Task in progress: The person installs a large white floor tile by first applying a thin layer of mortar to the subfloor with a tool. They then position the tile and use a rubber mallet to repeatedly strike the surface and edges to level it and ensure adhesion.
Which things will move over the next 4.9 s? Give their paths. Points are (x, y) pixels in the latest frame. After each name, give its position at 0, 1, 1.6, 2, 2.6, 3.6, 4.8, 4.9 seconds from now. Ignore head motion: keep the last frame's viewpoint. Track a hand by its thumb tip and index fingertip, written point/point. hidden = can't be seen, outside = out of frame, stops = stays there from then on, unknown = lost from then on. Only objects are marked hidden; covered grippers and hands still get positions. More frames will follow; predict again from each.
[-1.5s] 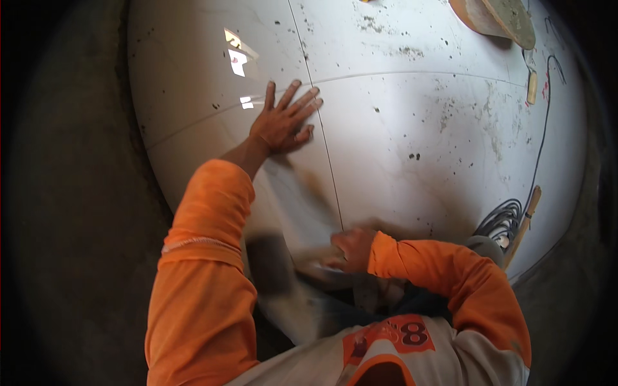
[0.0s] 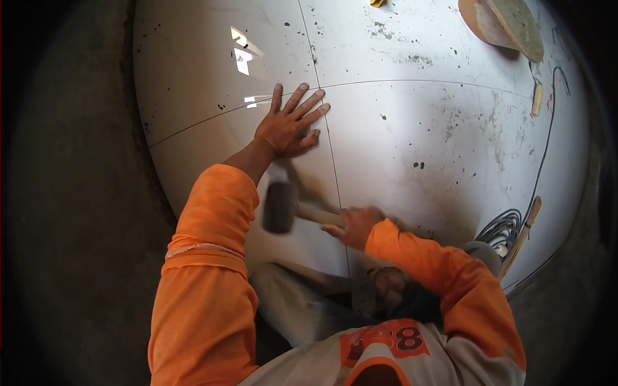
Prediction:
rubber mallet with wooden handle: (295, 209) (455, 130) (452, 134) (451, 134) (449, 134) (449, 133) (393, 148) (328, 185)
left hand: (314, 127)/(326, 102) (319, 148)/(332, 125) (342, 154)/(323, 129) (342, 137)/(318, 117) (340, 114)/(308, 91) (330, 109)/(299, 83) (273, 202)/(247, 186) (281, 207)/(266, 180)
right hand: (321, 231)/(342, 219) (455, 161)/(455, 175) (444, 161)/(448, 173) (443, 161)/(448, 174) (441, 162)/(447, 172) (441, 161)/(447, 171) (397, 189)/(404, 183) (352, 223)/(363, 208)

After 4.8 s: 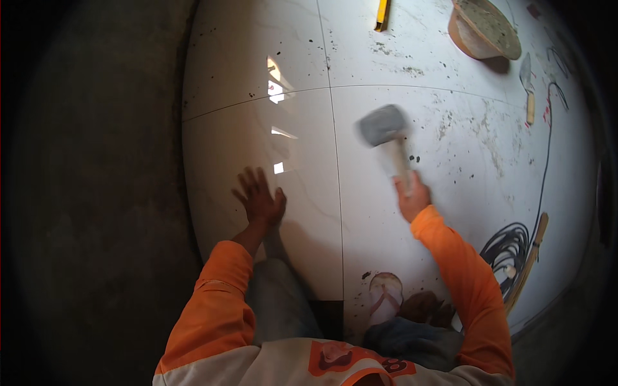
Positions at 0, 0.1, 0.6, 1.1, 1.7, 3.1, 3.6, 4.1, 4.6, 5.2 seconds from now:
rubber mallet with wooden handle: (391, 142) (330, 163) (275, 194) (317, 185) (306, 197) (247, 208) (308, 193) (252, 245) (264, 176) (284, 197)
left hand: (279, 190)/(259, 169) (286, 195)/(276, 167) (278, 174)/(282, 149) (283, 156)/(285, 134) (279, 160)/(280, 138) (267, 163)/(267, 142) (282, 157)/(285, 136) (269, 158)/(269, 136) (266, 155)/(268, 134) (275, 148)/(277, 128)
right hand: (394, 179)/(403, 178) (349, 200)/(360, 191) (280, 215)/(306, 213) (305, 217)/(326, 223) (302, 239)/(315, 234) (264, 234)/(276, 227) (303, 229)/(311, 222) (270, 240)/(282, 232) (270, 225)/(281, 225) (287, 246)/(298, 243)

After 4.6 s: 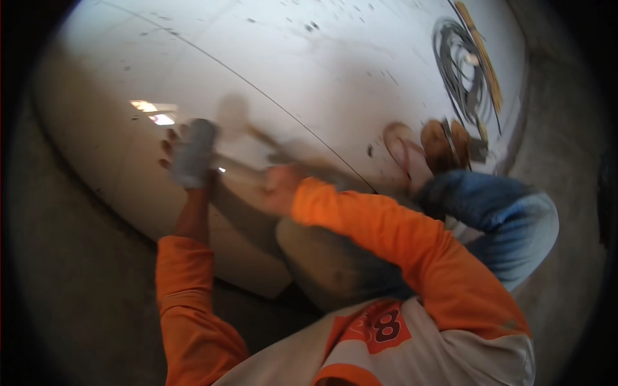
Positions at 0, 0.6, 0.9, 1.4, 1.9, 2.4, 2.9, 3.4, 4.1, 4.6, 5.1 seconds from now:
rubber mallet with wooden handle: (212, 160) (246, 158) (280, 148) (247, 209) (251, 118) (264, 210) (233, 152) (256, 150) (239, 140) (206, 188) (248, 261)
left hand: (199, 147)/(184, 130) (201, 134)/(187, 119) (207, 140)/(193, 121) (201, 147)/(188, 132) (203, 135)/(191, 117) (194, 132)/(180, 115) (175, 122)/(159, 105) (178, 114)/(161, 97) (173, 114)/(156, 96) (170, 126)/(154, 109) (168, 126)/(152, 109)
right hand: (258, 192)/(267, 184) (290, 194)/(296, 183) (295, 185)/(299, 171) (278, 206)/(286, 190) (277, 156)/(290, 149) (286, 190)/(286, 176) (271, 180)/(280, 172) (288, 166)/(295, 156) (276, 165)/(284, 155) (256, 190)/(263, 177) (277, 213)/(270, 203)

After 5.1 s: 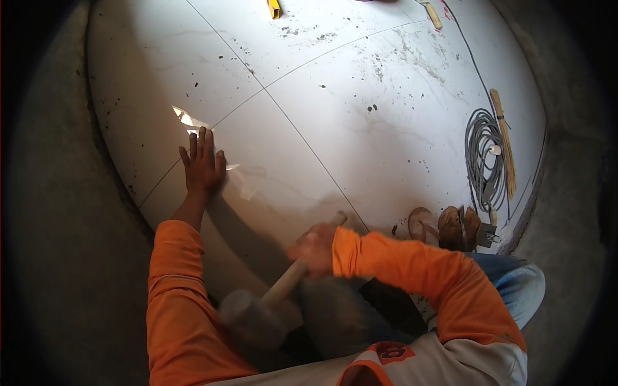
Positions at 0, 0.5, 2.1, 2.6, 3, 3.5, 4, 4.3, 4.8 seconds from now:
rubber mallet with wooden handle: (269, 302) (405, 73) (404, 76) (404, 75) (404, 76) (403, 72) (404, 69) stops
left hand: (219, 154)/(208, 132) (223, 154)/(213, 131) (335, 133)/(309, 117) unknown
right hand: (308, 267)/(302, 256) (408, 100)/(421, 102) (397, 105)/(415, 94) (397, 103)/(416, 93) (397, 105)/(416, 93) (397, 102)/(415, 92) (399, 94)/(416, 87) (402, 93)/(420, 86) (392, 92)/(413, 90)

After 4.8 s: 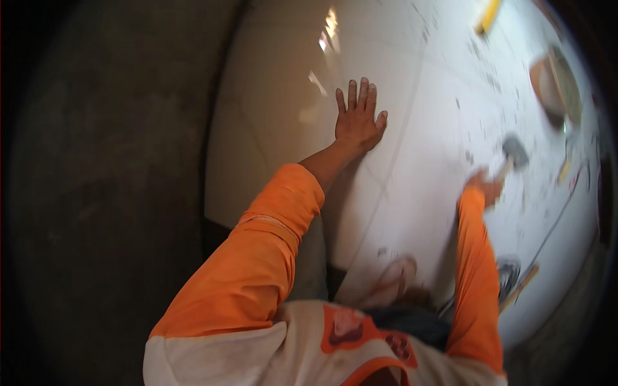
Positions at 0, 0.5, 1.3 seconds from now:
left hand: (383, 114)/(368, 85) (347, 285)/(352, 264) (348, 283)/(356, 265)
right hand: (485, 166)/(498, 183) (479, 170)/(498, 178) (474, 195)/(491, 193)

